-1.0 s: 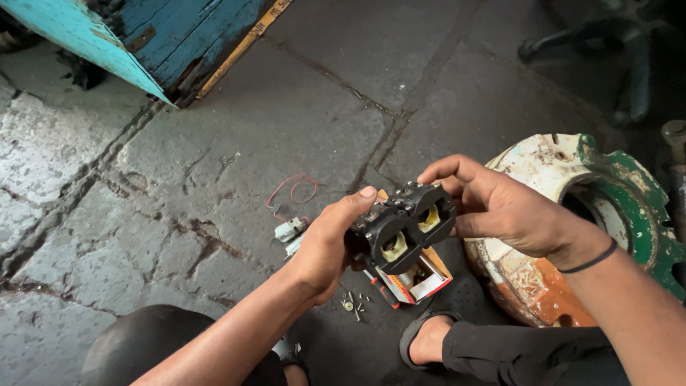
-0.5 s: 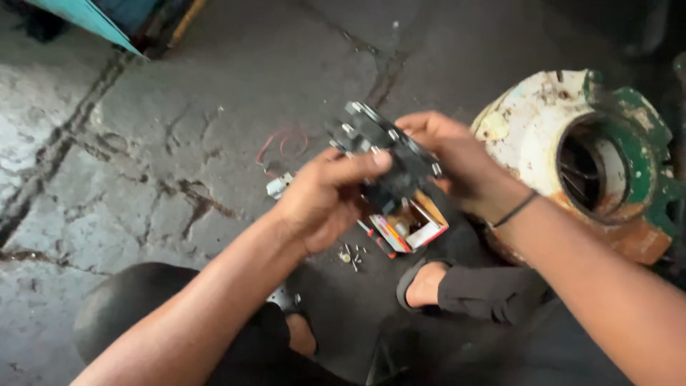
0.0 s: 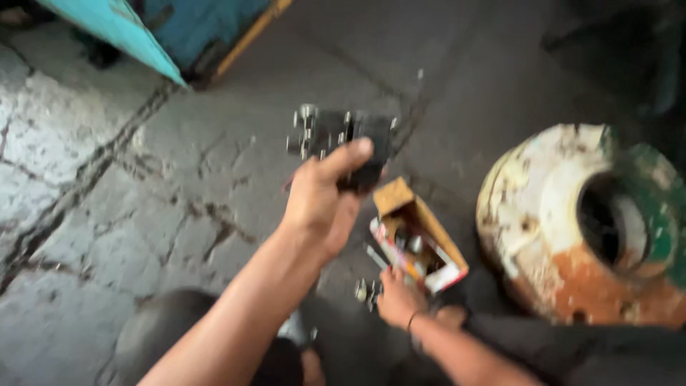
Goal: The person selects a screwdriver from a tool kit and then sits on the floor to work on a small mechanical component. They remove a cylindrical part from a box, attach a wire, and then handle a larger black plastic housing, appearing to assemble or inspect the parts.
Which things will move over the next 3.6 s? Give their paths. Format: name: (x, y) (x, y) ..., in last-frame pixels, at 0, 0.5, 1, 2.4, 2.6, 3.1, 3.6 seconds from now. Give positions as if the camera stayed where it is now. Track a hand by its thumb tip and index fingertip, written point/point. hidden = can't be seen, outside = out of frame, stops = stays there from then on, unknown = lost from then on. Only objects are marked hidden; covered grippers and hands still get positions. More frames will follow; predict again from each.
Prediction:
black plastic pump housing: (343, 145) (338, 146) (356, 144) (329, 164) (333, 162) (337, 160) (345, 167)
red and black screwdriver: (384, 266) (375, 281) (375, 277) (479, 218) (477, 220) (476, 207) (470, 211)
left hand: (362, 150)/(366, 146) (335, 144)/(351, 149) (325, 129)/(365, 144) (340, 148)/(407, 178) (339, 154)/(387, 193) (311, 141)/(399, 153) (320, 148)/(402, 152)
right hand: (382, 299)/(385, 277) (377, 299)/(386, 286) (369, 285)/(380, 289) (453, 240)/(453, 235) (455, 246)/(453, 231) (472, 228)/(459, 213) (498, 190)/(442, 203)

